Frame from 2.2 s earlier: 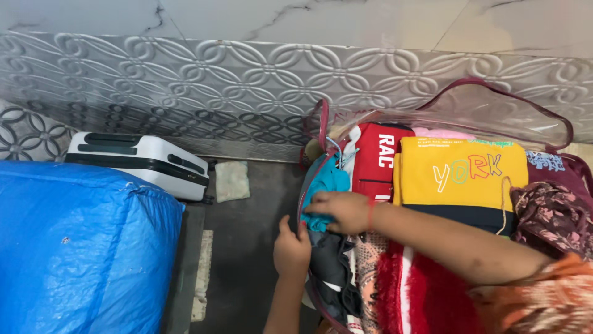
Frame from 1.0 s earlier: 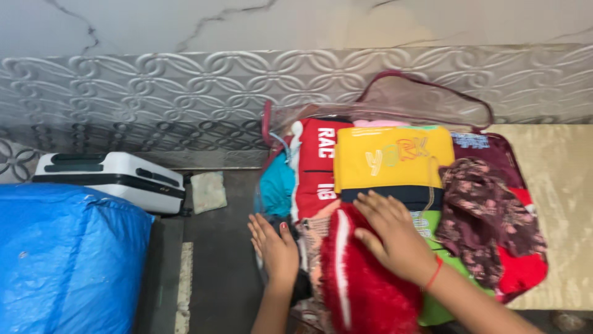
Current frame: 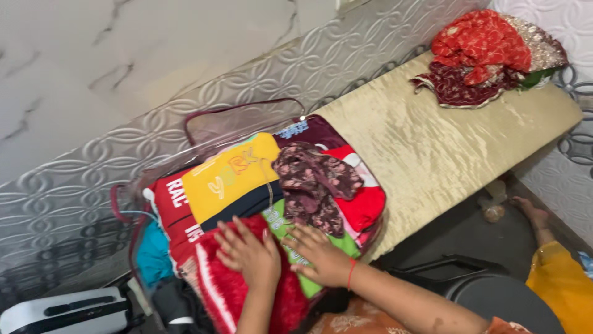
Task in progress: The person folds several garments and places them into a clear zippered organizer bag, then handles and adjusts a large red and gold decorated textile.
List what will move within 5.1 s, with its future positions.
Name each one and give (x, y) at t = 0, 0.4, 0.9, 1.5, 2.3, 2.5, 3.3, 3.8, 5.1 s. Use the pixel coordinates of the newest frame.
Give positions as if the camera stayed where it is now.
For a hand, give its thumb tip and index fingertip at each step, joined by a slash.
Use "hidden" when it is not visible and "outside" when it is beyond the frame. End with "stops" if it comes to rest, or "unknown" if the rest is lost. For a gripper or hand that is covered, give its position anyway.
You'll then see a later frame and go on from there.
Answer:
red and maroon gold-embroidered textile: (486, 58) (486, 58) (486, 58) (466, 49) (501, 15) (511, 12) (503, 25) (496, 31) (430, 57)
left hand: (269, 230)/(237, 216) (374, 180)/(358, 154) (399, 147)/(386, 128) (417, 108)/(395, 102) (427, 84)/(413, 72) (418, 67)/(417, 59) (420, 54)/(414, 53) (417, 45)/(411, 42) (292, 36)/(286, 42)
right hand: (294, 268)/(285, 238) (383, 184)/(384, 154) (410, 157)/(406, 143) (435, 121)/(434, 116) (430, 74)/(422, 72) (430, 64)/(421, 60) (432, 64)/(430, 64) (440, 70)/(444, 69) (489, 23)/(483, 15)

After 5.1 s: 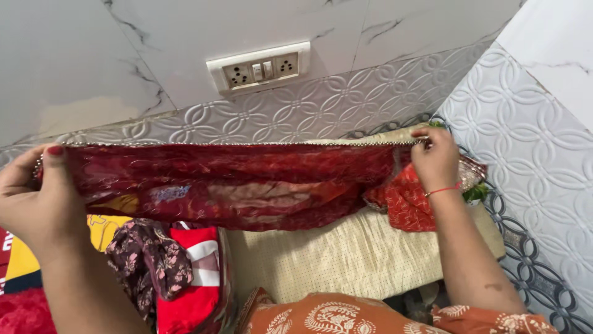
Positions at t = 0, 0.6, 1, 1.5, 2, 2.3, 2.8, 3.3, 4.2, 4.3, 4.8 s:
red and maroon gold-embroidered textile: (287, 186) (367, 191) (348, 189) (368, 159) (337, 188) (371, 158) (341, 192) (352, 172) (352, 180) (354, 187) (359, 159)
left hand: (61, 145)/(58, 149) (317, 143)/(310, 111) (311, 158)/(303, 140) (322, 170)/(320, 164) (287, 103)/(293, 104) (298, 175)/(298, 178) (296, 120)/(296, 111) (251, 161)/(252, 159) (266, 143)/(268, 138) (278, 133)/(282, 131) (264, 184)/(267, 187)
right hand: (420, 143)/(414, 133) (326, 125)/(324, 111) (339, 147)/(333, 135) (397, 23)/(392, 24) (304, 128)/(296, 122) outside (313, 129)/(303, 126) (384, 69)/(365, 58) (316, 137)/(308, 139) (291, 163)/(287, 161) (354, 50)/(353, 47)

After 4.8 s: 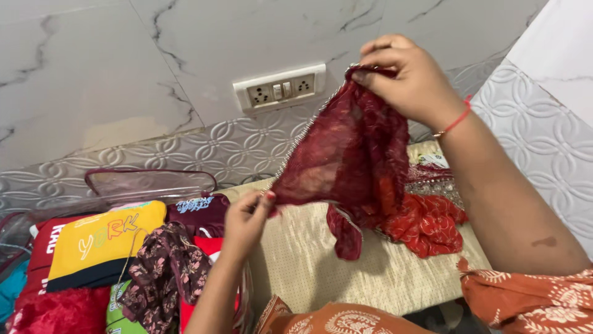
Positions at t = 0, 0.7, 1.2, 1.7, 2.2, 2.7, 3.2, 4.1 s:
red and maroon gold-embroidered textile: (366, 176) (353, 216) (346, 226) (330, 219) (324, 216) (327, 212) (358, 203) (310, 206)
left hand: (276, 198)/(279, 202) (292, 183)/(293, 171) (292, 159)/(296, 155) (256, 148)/(260, 149) (213, 150)/(218, 161) (197, 146)/(205, 152) (196, 170)/(200, 169) (187, 169)/(201, 164)
right hand: (359, 77)/(358, 74) (306, 179)/(290, 160) (311, 184)/(310, 156) (321, 198)/(322, 185) (333, 198)/(332, 192) (334, 227)/(333, 216) (319, 239)/(318, 233) (368, 184)/(368, 176)

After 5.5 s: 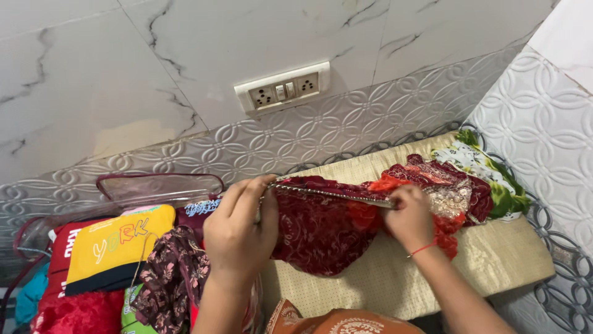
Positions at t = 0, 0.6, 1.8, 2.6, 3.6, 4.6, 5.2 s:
red and maroon gold-embroidered textile: (361, 213) (333, 146) (309, 180) (314, 214) (296, 237) (288, 249) (287, 238)
left hand: (268, 191)/(269, 177) (148, 65)/(150, 51) (84, 194)/(81, 184) (134, 277)/(136, 266) outside/(200, 330) outside (161, 324)/(163, 308)
right hand: (391, 213)/(391, 201) (500, 77)/(508, 62) unknown

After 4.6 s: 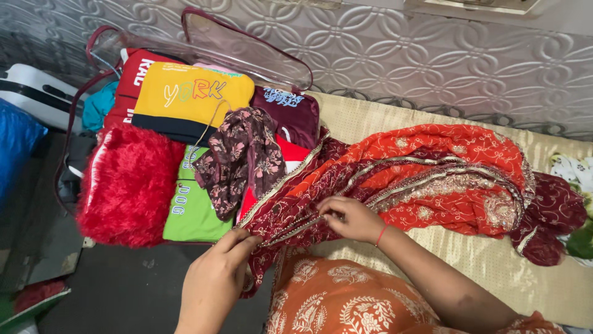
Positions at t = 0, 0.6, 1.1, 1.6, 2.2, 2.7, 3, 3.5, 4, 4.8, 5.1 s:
red and maroon gold-embroidered textile: (389, 186) (418, 177) (481, 189) (469, 186) (458, 188) (453, 179) (450, 179) (456, 176) (442, 177) (507, 179) (498, 186)
left hand: (246, 255)/(257, 241) (252, 197)/(256, 183) (400, 239)/(405, 214) (376, 231)/(379, 219) (332, 217)/(344, 203) (321, 211)/(334, 198) (311, 196)/(319, 184) (315, 209)/(329, 195) (287, 201)/(296, 188) (457, 226)/(476, 194) (427, 219)/(427, 203)
right hand: (327, 218)/(322, 214) (385, 206)/(382, 195) (410, 239)/(408, 227) (402, 246)/(401, 230) (412, 216)/(407, 207) (395, 210)/(394, 208) (410, 214)/(406, 209) (403, 203)/(398, 194) (421, 196)/(418, 189) (459, 223)/(454, 211) (434, 236)/(442, 209)

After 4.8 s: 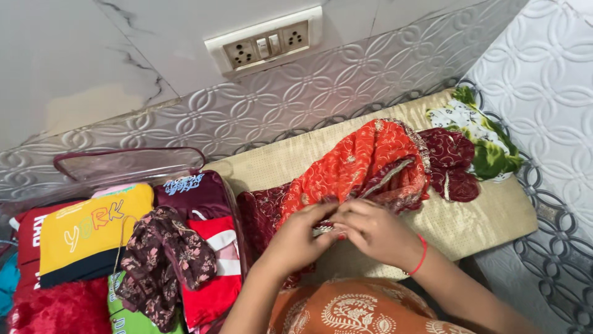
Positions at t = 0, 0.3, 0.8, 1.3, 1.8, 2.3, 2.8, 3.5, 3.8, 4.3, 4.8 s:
red and maroon gold-embroidered textile: (357, 176) (359, 182) (352, 187) (341, 185) (333, 190) (346, 190) (348, 187) (265, 221) (271, 218) (262, 205) (262, 231)
left hand: (338, 235)/(339, 201) (317, 239)/(314, 225) (265, 227)/(263, 218) (251, 237)/(249, 228) (217, 215)/(214, 206) (312, 240)/(307, 226) (288, 241)/(286, 223) (146, 266)/(126, 258) (147, 276)/(131, 263) (155, 273)/(140, 264) (143, 305)/(129, 296)
right hand: (344, 229)/(336, 221) (334, 249)/(329, 223) (362, 237)/(360, 228) (347, 215)/(346, 211) (359, 206)/(345, 193) (323, 236)/(308, 227) (347, 207)/(358, 185) (317, 139)/(311, 129) (301, 180)/(288, 173) (315, 157)/(305, 139) (274, 227)/(271, 212)

